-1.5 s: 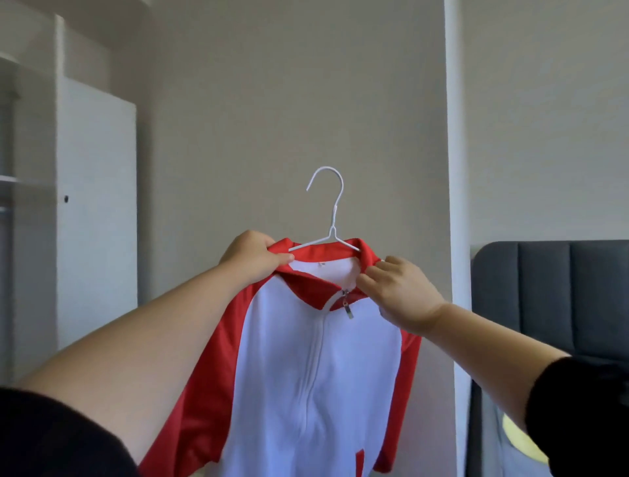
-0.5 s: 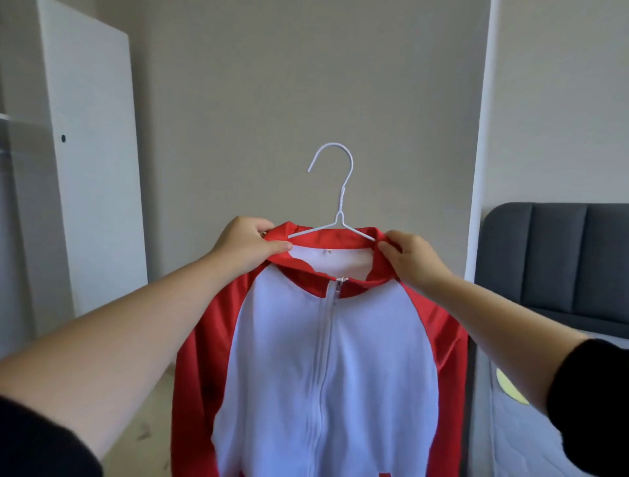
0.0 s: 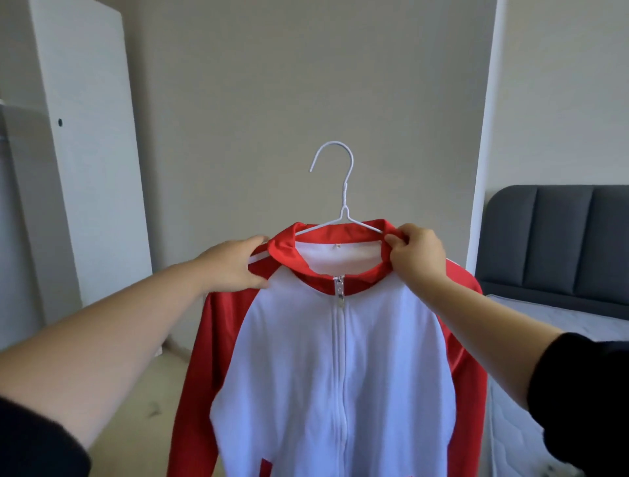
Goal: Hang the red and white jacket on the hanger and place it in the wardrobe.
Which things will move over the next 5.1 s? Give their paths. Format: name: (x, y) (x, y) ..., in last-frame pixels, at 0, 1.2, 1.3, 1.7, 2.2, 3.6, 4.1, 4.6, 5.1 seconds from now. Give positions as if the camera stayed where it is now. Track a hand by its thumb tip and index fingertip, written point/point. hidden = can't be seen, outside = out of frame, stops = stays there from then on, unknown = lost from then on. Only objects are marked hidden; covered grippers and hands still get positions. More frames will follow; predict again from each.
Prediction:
red and white jacket: (336, 364) (214, 235) (199, 209) (99, 152) outside outside outside outside outside
white wire hanger: (345, 212) (215, 183) (198, 161) (77, 90) outside outside outside outside outside
left hand: (265, 282)/(274, 245) (173, 195)/(165, 201) (152, 171)/(146, 178) (12, 101)/(6, 106) outside outside outside outside outside
right hand: (391, 235)/(391, 245) (242, 196)/(255, 201) (225, 174)/(241, 181) (123, 112)/(148, 115) outside outside outside outside outside

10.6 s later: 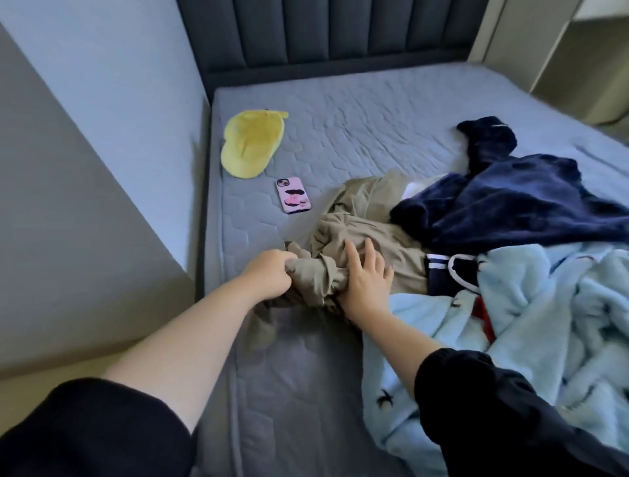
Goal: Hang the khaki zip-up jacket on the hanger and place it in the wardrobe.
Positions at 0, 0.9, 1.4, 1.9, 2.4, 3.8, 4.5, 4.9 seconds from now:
khaki zip-up jacket: (344, 241) (258, 217) (305, 271) (283, 305) (282, 326) (242, 297) (204, 254) (178, 343)
left hand: (280, 275)/(298, 273) (212, 252)/(213, 257) (275, 284)/(260, 248) (227, 291)/(221, 278) (235, 295)/(231, 284) (113, 278)/(124, 277) outside outside/(3, 180)
right hand: (341, 287)/(347, 244) (292, 139)/(285, 146) (326, 210)/(306, 217) (314, 280)/(333, 255) (311, 301)/(298, 294) (256, 173)/(249, 191) outside (109, 270)/(87, 215)

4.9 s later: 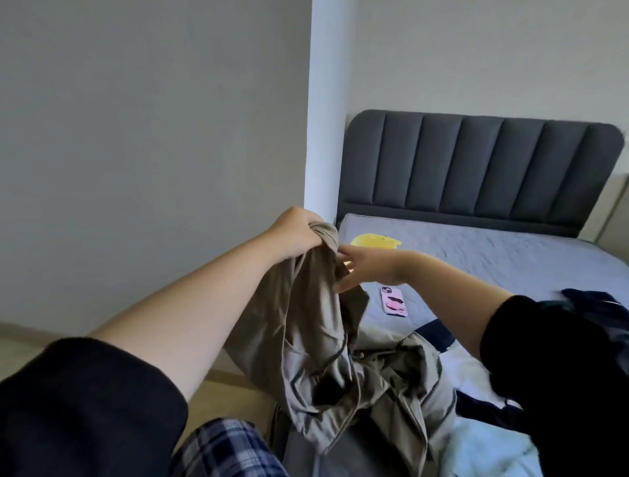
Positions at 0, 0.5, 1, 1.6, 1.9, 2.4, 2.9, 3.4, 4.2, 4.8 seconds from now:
khaki zip-up jacket: (334, 354) (355, 351) (371, 366) (369, 386) (365, 381) (366, 385) (368, 385) (374, 389) (377, 293) (369, 362)
left hand: (310, 238)/(317, 245) (284, 287)/(292, 283) (302, 338)/(302, 343) (333, 365)/(335, 362) (319, 352)/(331, 336) (333, 369)/(320, 361) (320, 370)/(313, 363) (322, 376)/(320, 375) (360, 171)/(351, 159) (319, 332)/(320, 328)
right hand: (334, 294)/(324, 268) (396, 250)/(384, 247) (383, 276)/(381, 277) (389, 316)/(368, 320) (372, 354)/(374, 345) (379, 358)/(376, 360) (400, 348)/(395, 347) (379, 331)/(387, 351) (435, 188)/(436, 197) (451, 338)/(429, 320)

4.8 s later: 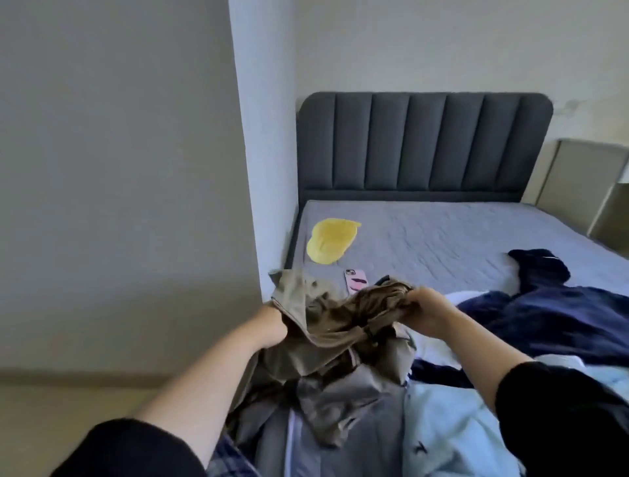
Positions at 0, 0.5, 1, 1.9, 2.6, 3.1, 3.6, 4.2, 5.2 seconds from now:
khaki zip-up jacket: (329, 349) (327, 374) (324, 366) (334, 357) (343, 277) (340, 240) (358, 276) (362, 333) (359, 246)
left hand: (276, 326)/(278, 321) (282, 394)/(283, 374) (266, 364)/(265, 351) (271, 291)/(283, 289) (253, 153)/(267, 151) (241, 58)/(251, 41) (244, 116)/(243, 135) (309, 202)/(287, 226) (196, 39)/(206, 42)
right hand: (405, 313)/(383, 299) (379, 337)/(388, 305) (368, 302)/(365, 301) (384, 291)/(375, 294) (450, 140)/(430, 147) (490, 66)/(476, 73) (483, 94)/(474, 110) (408, 211)/(421, 224) (551, 37)/(548, 29)

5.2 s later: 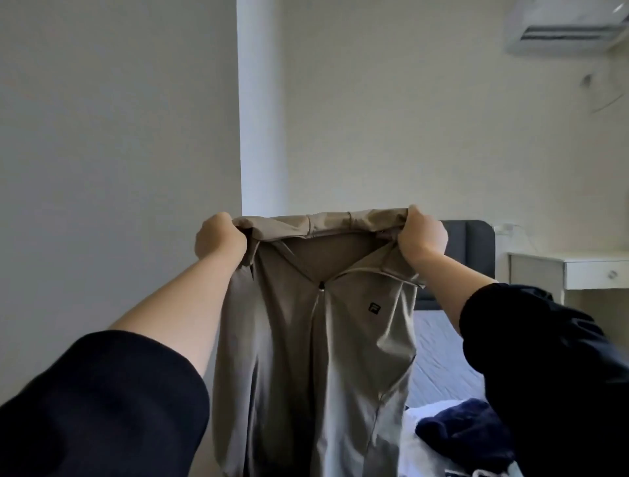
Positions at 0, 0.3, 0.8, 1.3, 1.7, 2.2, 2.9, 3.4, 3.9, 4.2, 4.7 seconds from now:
khaki zip-up jacket: (319, 349) (328, 318) (344, 426) (340, 435) (336, 476) outside outside (343, 476) (346, 476) outside outside
left hand: (224, 231)/(229, 230) (219, 172)/(226, 168) (268, 315)/(272, 315) (302, 337)/(294, 324) outside/(358, 464) outside outside outside outside outside outside
right hand: (413, 225)/(412, 221) (443, 169)/(444, 158) (402, 303)/(399, 302) (356, 334)/(366, 322) (379, 461)/(385, 450) (478, 476)/(479, 474) (435, 472)/(472, 471) (522, 415)/(518, 412) outside/(449, 470) outside outside

